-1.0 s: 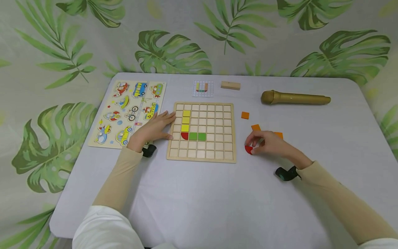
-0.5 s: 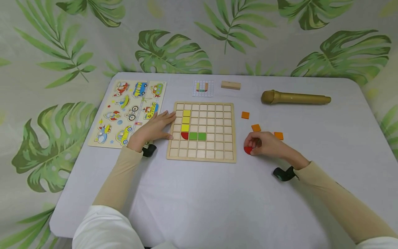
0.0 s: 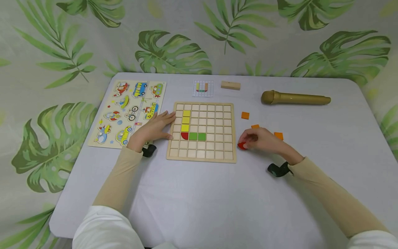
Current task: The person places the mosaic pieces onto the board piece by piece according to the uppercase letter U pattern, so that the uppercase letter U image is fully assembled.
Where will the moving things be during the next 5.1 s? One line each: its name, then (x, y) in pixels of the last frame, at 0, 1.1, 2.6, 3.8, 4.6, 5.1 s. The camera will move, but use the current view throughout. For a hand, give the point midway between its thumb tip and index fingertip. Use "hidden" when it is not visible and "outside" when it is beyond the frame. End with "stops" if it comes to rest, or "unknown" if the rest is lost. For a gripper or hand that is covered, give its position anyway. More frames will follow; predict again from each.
red quarter-circle tile: (242, 146) (210, 138) stops
orange square tile: (279, 136) (279, 136) (279, 136) (278, 136) (269, 132) (238, 127)
right hand: (244, 144) (212, 135) (257, 126) (281, 134) (270, 129) (241, 124)

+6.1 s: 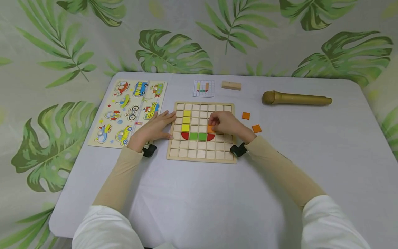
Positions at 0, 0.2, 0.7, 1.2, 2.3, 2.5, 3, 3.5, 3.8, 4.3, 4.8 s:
orange square tile: (257, 129) (257, 129) (257, 129) (257, 129) (257, 128) (257, 128) (248, 124) (221, 121) (212, 121) stops
right hand: (214, 127) (214, 127) (230, 121) (258, 118) (258, 127) (259, 127) (250, 121) (223, 118) (214, 119) (214, 120) (232, 113)

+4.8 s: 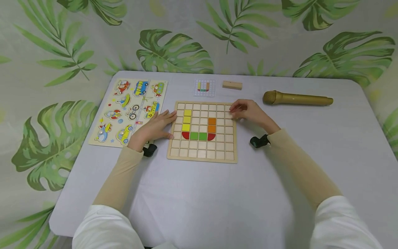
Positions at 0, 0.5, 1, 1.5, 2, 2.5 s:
orange square tile: (247, 115) (247, 115) (246, 116) (246, 116) (227, 112) hidden
right hand: (233, 113) (253, 112) (251, 114) (248, 115) (228, 110) unknown

